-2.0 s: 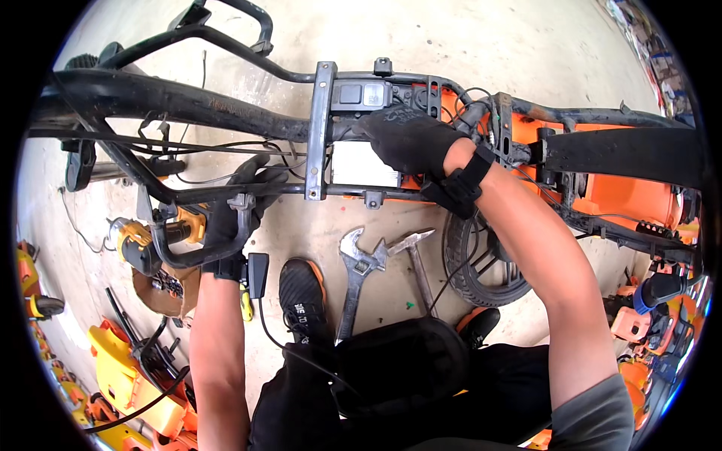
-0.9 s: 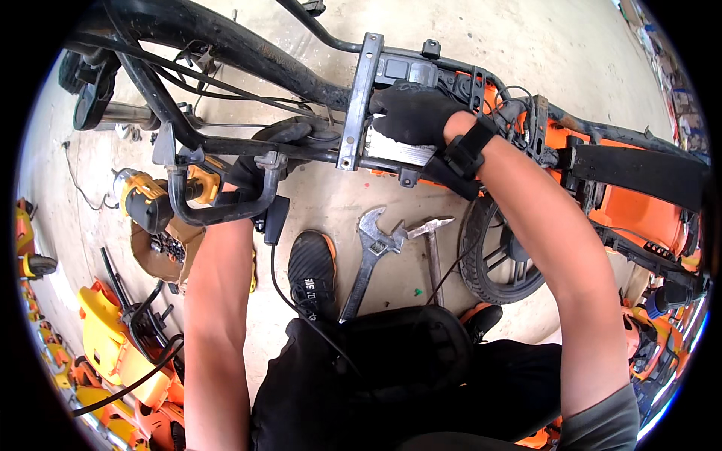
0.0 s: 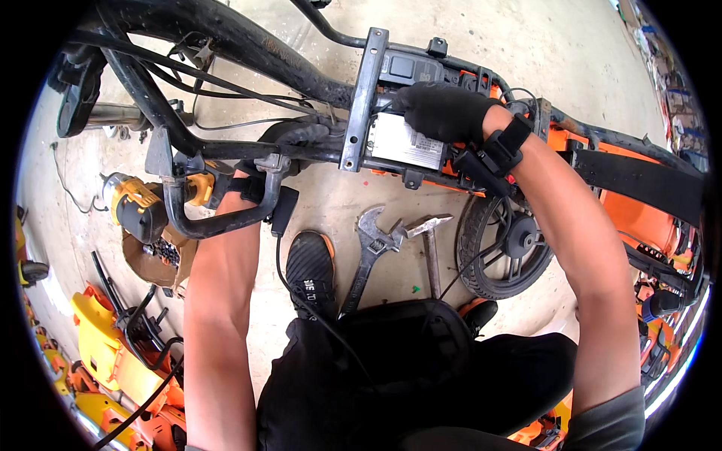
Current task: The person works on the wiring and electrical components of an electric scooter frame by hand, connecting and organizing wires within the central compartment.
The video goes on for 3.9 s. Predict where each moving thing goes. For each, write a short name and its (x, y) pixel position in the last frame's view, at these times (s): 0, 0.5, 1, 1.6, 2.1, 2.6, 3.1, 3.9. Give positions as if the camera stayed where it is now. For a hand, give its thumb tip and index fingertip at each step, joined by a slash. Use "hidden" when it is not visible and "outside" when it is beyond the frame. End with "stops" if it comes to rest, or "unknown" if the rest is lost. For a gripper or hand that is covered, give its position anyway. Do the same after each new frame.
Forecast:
thin black cable: (325, 115) (331, 115) (392, 99) (433, 103) (438, 124) (435, 107) (452, 101) (440, 107)
left hand: (323, 129)/(328, 135) (314, 121)/(324, 128) (276, 150)/(287, 139) (389, 202)/(398, 159) (418, 127)/(424, 119) (421, 102)/(425, 95) (425, 110)/(414, 101) (427, 108)/(443, 94)
right hand: (412, 114)/(406, 112) (403, 117)/(402, 117) (435, 97)/(434, 90) (446, 156)/(444, 143) (491, 190)/(484, 178) (496, 175)/(494, 163) (487, 129)/(481, 118) (437, 110)/(432, 99)

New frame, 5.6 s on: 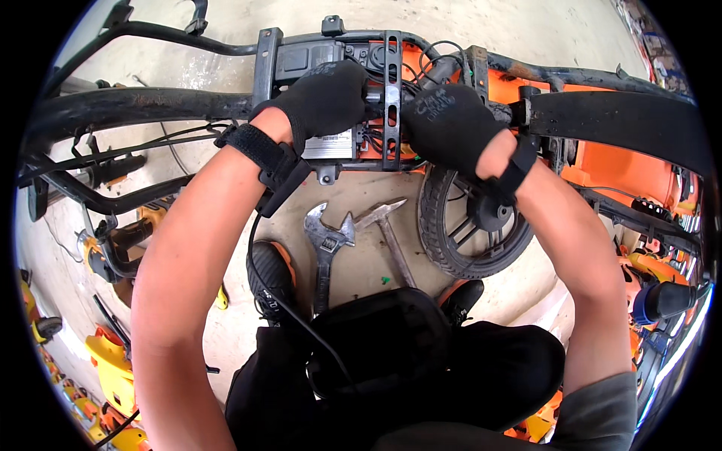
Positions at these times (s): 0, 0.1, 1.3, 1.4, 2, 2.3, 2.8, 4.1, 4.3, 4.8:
thin black cable: (372, 99) (373, 99) (379, 101) (378, 101) (377, 95) (369, 92) (355, 103) (374, 93) (413, 89) (423, 95)
left hand: (364, 106)/(356, 92) (364, 105)/(357, 93) (372, 117)/(365, 113) (373, 118)/(366, 113) (366, 112)/(347, 110) (359, 107)/(347, 106) (317, 104)/(319, 97) (346, 100)/(347, 94) (387, 88)/(390, 67) (427, 102)/(420, 103)
right hand: (418, 124)/(413, 120) (418, 125)/(414, 122) (420, 115)/(411, 105) (420, 112)/(411, 102) (419, 102)/(421, 91) (420, 93)/(423, 82) (425, 98)/(424, 84) (440, 97)/(431, 76) (449, 83)/(439, 60) (440, 75)/(433, 80)

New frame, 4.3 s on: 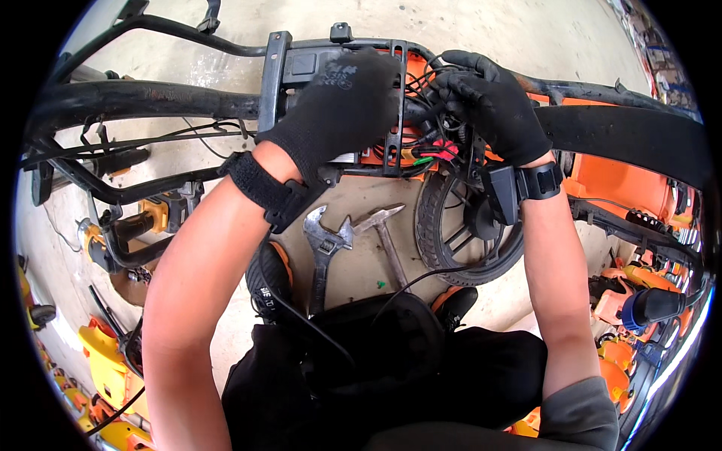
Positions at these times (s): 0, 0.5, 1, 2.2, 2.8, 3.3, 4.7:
thin black cable: (415, 99) (424, 105) (426, 94) (410, 63) (397, 67) (419, 100) (375, 120)
left hand: (390, 97)/(394, 76) (428, 112)/(421, 113) (430, 100)/(426, 97) (421, 82)/(418, 73) (412, 95)/(411, 88) (409, 92)/(416, 115) (433, 211)/(449, 197)
right hand: (450, 94)/(441, 72) (442, 86)/(435, 91) (427, 94)/(417, 69) (411, 51)/(415, 48) (416, 43)/(394, 21) (447, 65)/(429, 57) (467, 62)/(460, 53)

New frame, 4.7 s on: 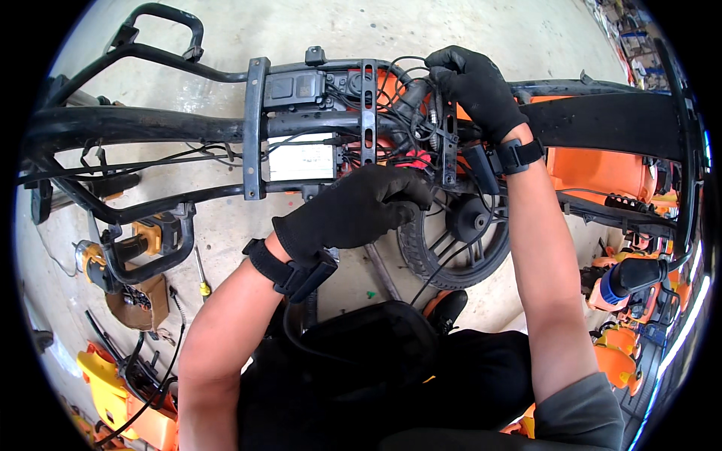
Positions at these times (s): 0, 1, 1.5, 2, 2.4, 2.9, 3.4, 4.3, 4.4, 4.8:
black wire with green connector: (411, 63) (401, 86) (403, 85) (399, 101) (393, 100) (399, 93) (389, 92) (403, 86) (406, 84) (399, 85)
left hand: (411, 216)/(426, 202) (403, 201)/(406, 182) (373, 139)/(368, 131) (375, 120)/(370, 114) (396, 133)/(389, 126) (406, 130)/(401, 122) (367, 119)/(369, 106) (386, 127)/(380, 100) (386, 122)/(382, 99) (380, 118)/(380, 104)
right hand: (437, 73)/(430, 64) (416, 86)/(414, 79) (418, 91)/(414, 85) (406, 93)/(396, 90) (402, 101)/(398, 96) (407, 96)/(405, 92) (392, 116)/(398, 108) (427, 120)/(427, 118) (432, 115)/(432, 110) (402, 104)/(408, 89)

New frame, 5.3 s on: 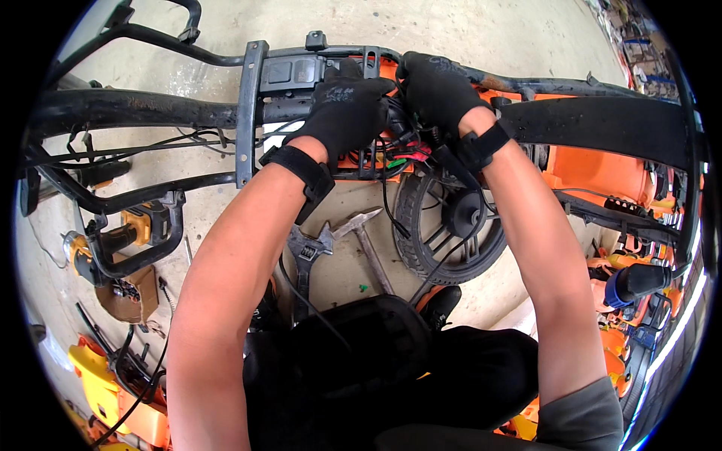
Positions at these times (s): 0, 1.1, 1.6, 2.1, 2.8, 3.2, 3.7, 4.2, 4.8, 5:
thin black cable: (282, 127) (282, 127) (282, 127) (282, 127) (282, 127) (282, 127) (282, 127) (358, 135) (343, 130) (344, 130)
black wire with green connector: (397, 79) (404, 71) (398, 74) (399, 76) (396, 83) (396, 90) (412, 65) stops
left hand: (376, 101)/(385, 86) (380, 139)/(395, 117) (389, 140)/(399, 109) (395, 136)/(395, 108) (394, 136)/(391, 112) (391, 121)/(390, 108) (372, 160)/(366, 156) (364, 164)/(363, 154) (381, 186)/(384, 150) (379, 186)/(383, 154)
right hand: (407, 84)/(407, 70) (414, 65)/(416, 59) (412, 69)/(410, 62) (412, 70)/(412, 64) (415, 81)/(419, 80) (408, 95)/(411, 92) (425, 112)/(426, 113) (387, 135)/(384, 124) (401, 108)/(400, 106) (397, 117)/(394, 110)

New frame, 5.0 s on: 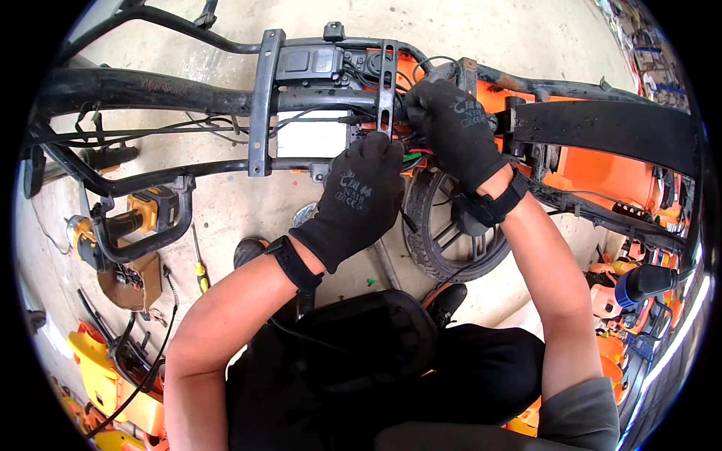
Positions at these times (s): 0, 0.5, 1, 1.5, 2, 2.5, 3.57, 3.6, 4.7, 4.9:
thin black cable: (367, 120) (365, 118) (364, 118) (379, 116) (364, 106) (366, 97) (376, 99) (375, 99) (398, 91) (405, 93)
left hand: (395, 179)/(400, 148) (393, 177)/(398, 157) (394, 173)/(394, 161) (374, 144)/(374, 128) (342, 104)/(338, 88) (346, 99)/(360, 86) (362, 102)/(369, 88) (363, 102)/(369, 91) (351, 93)/(361, 77) (354, 98)/(364, 83)
right hand: (415, 112)/(412, 104) (405, 119)/(402, 110) (398, 111)/(404, 98) (411, 104)/(419, 93) (412, 107)/(420, 105) (404, 111)/(407, 103) (405, 113)/(409, 101) (406, 112)/(410, 99) (442, 88)/(433, 85) (452, 108)/(446, 114)

